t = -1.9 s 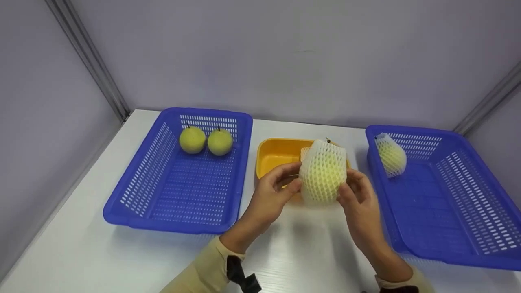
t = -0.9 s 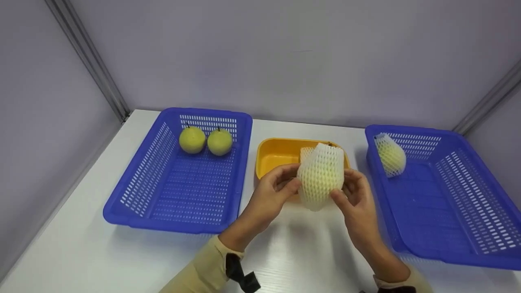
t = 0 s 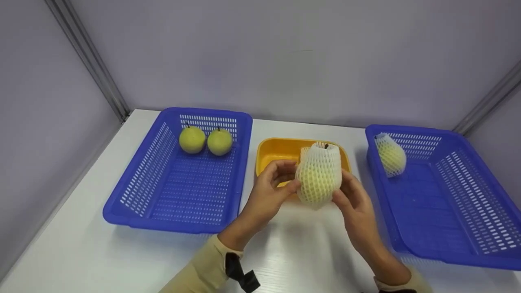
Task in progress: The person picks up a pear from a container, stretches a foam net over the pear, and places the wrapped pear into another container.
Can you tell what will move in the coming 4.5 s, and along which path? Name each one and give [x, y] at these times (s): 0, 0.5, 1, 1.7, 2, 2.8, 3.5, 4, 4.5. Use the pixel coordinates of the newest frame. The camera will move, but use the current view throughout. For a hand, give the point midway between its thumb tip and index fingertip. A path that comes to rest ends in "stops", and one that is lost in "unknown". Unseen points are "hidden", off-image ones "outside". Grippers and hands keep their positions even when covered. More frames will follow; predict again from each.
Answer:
pear wrapped in white foam net: [319, 176] [321, 181] [324, 187] [325, 186] [327, 186] [403, 161] [467, 94] [443, 139] [425, 160]
left hand: [299, 170] [307, 176] [312, 183] [312, 181] [313, 180] [331, 202] [405, 243] stops
right hand: [333, 176] [324, 181] [325, 187] [328, 185] [330, 185] [408, 155] [466, 88] [447, 133] [429, 155]

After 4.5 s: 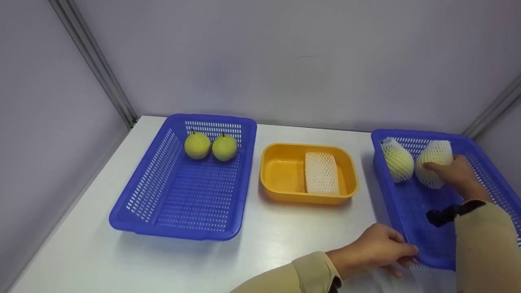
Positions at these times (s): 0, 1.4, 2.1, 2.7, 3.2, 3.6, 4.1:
left hand: [414, 253] [414, 252] [414, 252] [408, 248] [394, 238] [368, 240] [301, 161]

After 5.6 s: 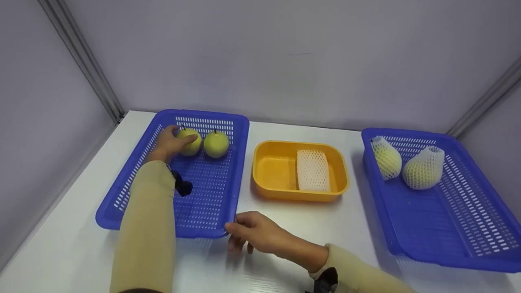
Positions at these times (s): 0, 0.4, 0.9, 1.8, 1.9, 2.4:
yellow-green pear: [189, 142] [189, 142] [190, 141] [183, 134] [183, 132] [183, 121]
left hand: [188, 131] [192, 130] [193, 134] [185, 126] [185, 124] [187, 113]

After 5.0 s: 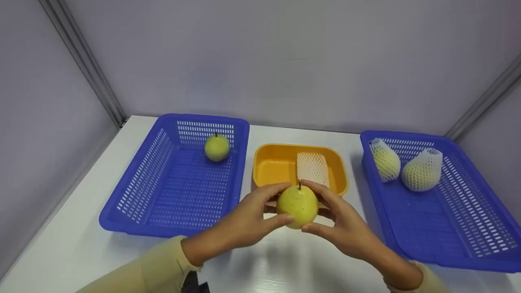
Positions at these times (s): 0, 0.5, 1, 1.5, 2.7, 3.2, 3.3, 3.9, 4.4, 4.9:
yellow-green pear: [297, 206] [302, 227] stops
left hand: [294, 198] [300, 218] [298, 225] [297, 223] [278, 196] stops
right hand: [300, 202] [304, 223] [304, 229] [302, 228] [303, 226] [318, 212] [322, 203] [325, 165] [326, 176] [322, 179]

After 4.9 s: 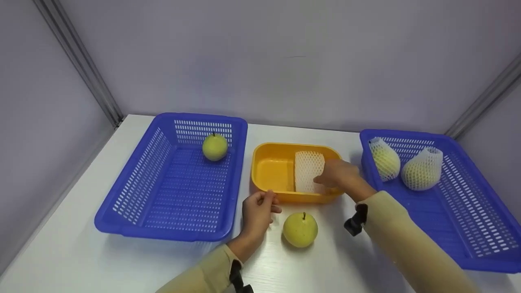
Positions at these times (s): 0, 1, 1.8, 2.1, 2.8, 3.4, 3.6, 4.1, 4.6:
white foam net sleeve: [310, 172] [314, 158] [306, 166] [299, 176] [299, 193] [308, 215] [305, 217] [302, 220] [307, 204]
left hand: [275, 193] [275, 193] [276, 198] [279, 190] [297, 192] [299, 198] [298, 195] [294, 194] [285, 192]
right hand: [321, 179] [329, 165] [322, 176] [322, 185] [311, 197] [304, 201] [305, 201] [312, 199] [321, 199]

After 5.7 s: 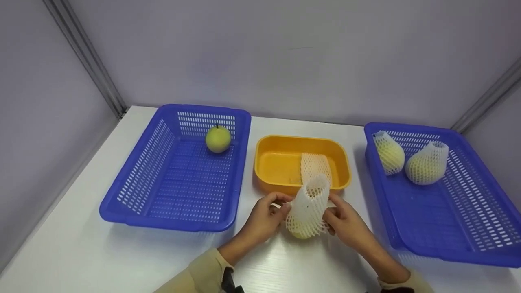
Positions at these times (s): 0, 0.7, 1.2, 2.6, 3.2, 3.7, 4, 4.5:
white foam net sleeve: [309, 207] [307, 210] [308, 210] [303, 217] [304, 217] [303, 218] stops
left hand: [292, 201] [289, 203] [296, 204] [298, 219] [302, 215] [301, 216] [303, 214] [299, 219]
right hand: [318, 203] [316, 204] [321, 205] [308, 219] [307, 216] [308, 219] [308, 213] [306, 218]

